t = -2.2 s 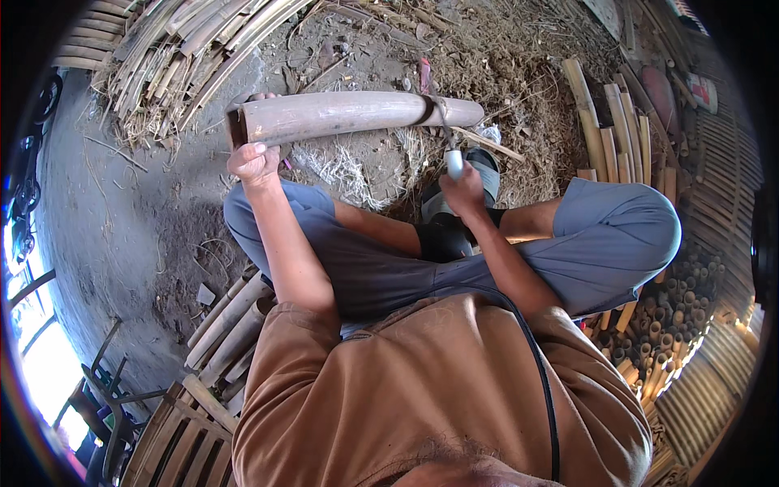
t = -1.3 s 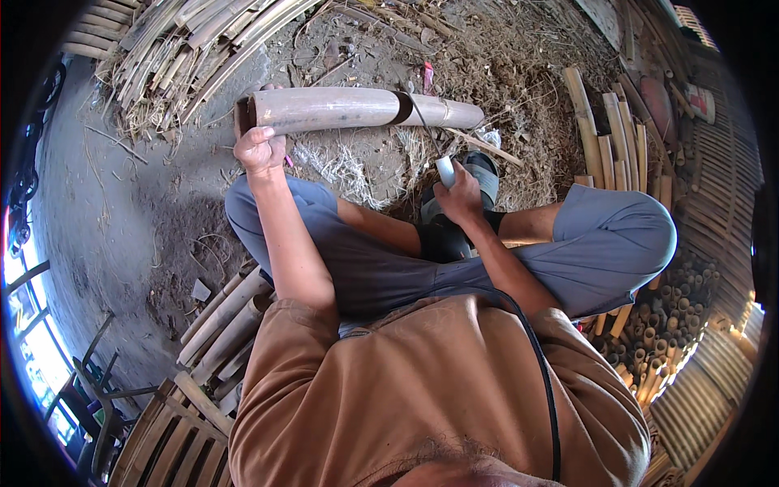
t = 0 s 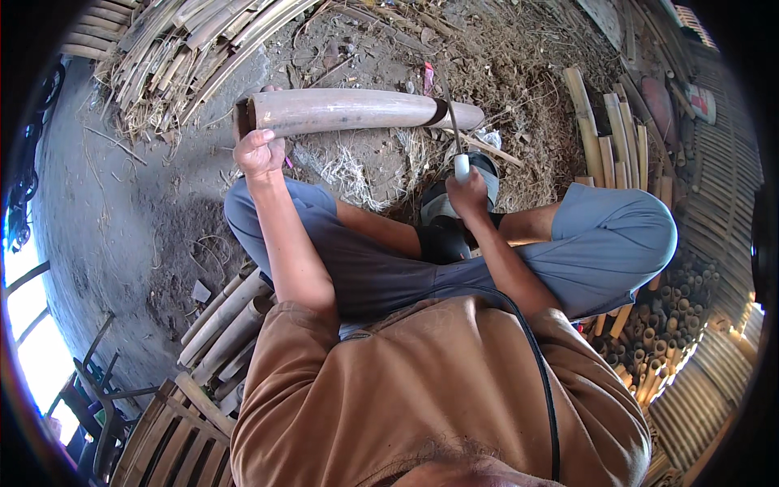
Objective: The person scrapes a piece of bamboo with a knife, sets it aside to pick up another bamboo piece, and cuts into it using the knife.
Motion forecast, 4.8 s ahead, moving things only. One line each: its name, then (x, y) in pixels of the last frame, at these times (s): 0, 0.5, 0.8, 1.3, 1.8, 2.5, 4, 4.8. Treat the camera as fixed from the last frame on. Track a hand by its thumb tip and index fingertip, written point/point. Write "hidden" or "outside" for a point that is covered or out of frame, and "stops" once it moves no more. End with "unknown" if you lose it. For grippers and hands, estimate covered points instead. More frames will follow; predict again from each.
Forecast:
knife with white handle: (458, 141) (457, 141) (440, 140) (452, 139) (447, 141) (455, 141) (468, 145) (456, 143)

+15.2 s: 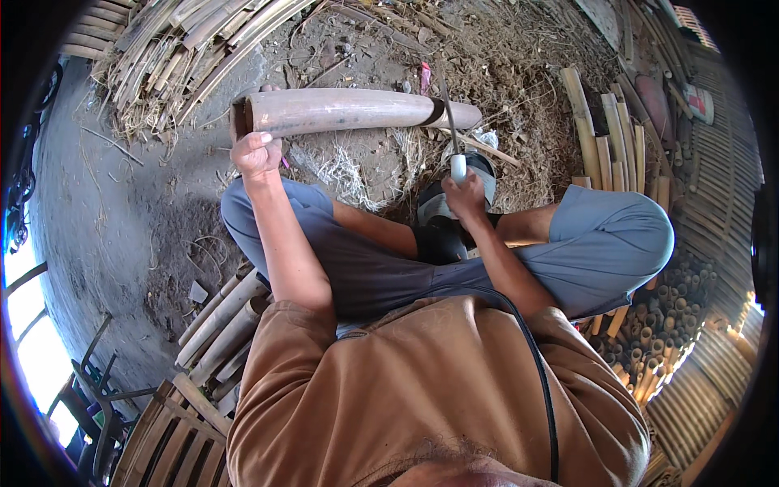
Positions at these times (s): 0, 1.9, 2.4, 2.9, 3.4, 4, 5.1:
knife with white handle: (454, 139) (446, 139) (435, 142) (426, 142) (432, 140) (418, 150) (432, 145)
left hand: (257, 140)/(257, 93) (262, 146)/(255, 95) (257, 139)/(254, 96) (254, 119)/(249, 101) (266, 102)/(242, 94) (250, 109)/(240, 104) (238, 114)/(242, 100)
right hand: (448, 181)/(453, 179) (446, 182)/(451, 176) (439, 185)/(447, 175) stops

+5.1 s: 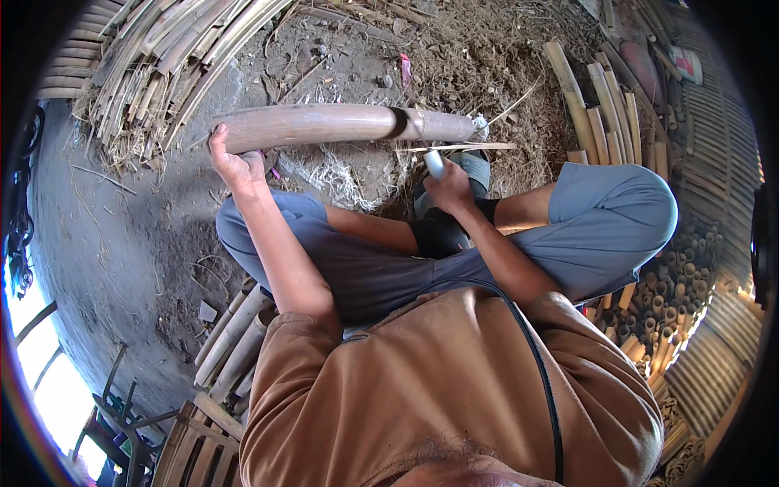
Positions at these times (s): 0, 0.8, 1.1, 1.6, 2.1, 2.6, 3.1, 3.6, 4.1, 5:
knife with white handle: (424, 138) (439, 136) (450, 133) (436, 131) (424, 137) (413, 142) stops
right hand: (432, 177)/(440, 163) (439, 175)/(445, 170) (447, 172)/(454, 168) (437, 175)/(441, 172) (433, 177)/(440, 166) (425, 182)/(431, 166) stops

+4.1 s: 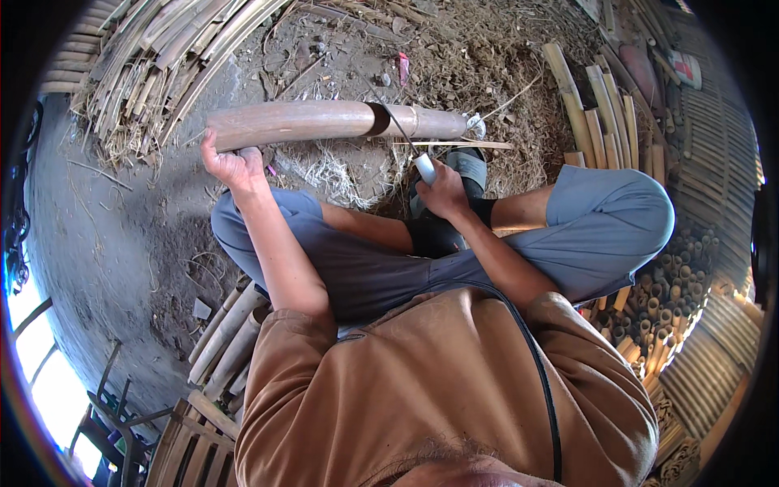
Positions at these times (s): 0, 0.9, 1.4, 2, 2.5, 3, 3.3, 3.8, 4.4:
knife with white handle: (408, 140) (412, 139) (420, 139) (404, 140) (406, 140) (420, 138) (446, 136) (430, 134) (440, 135)

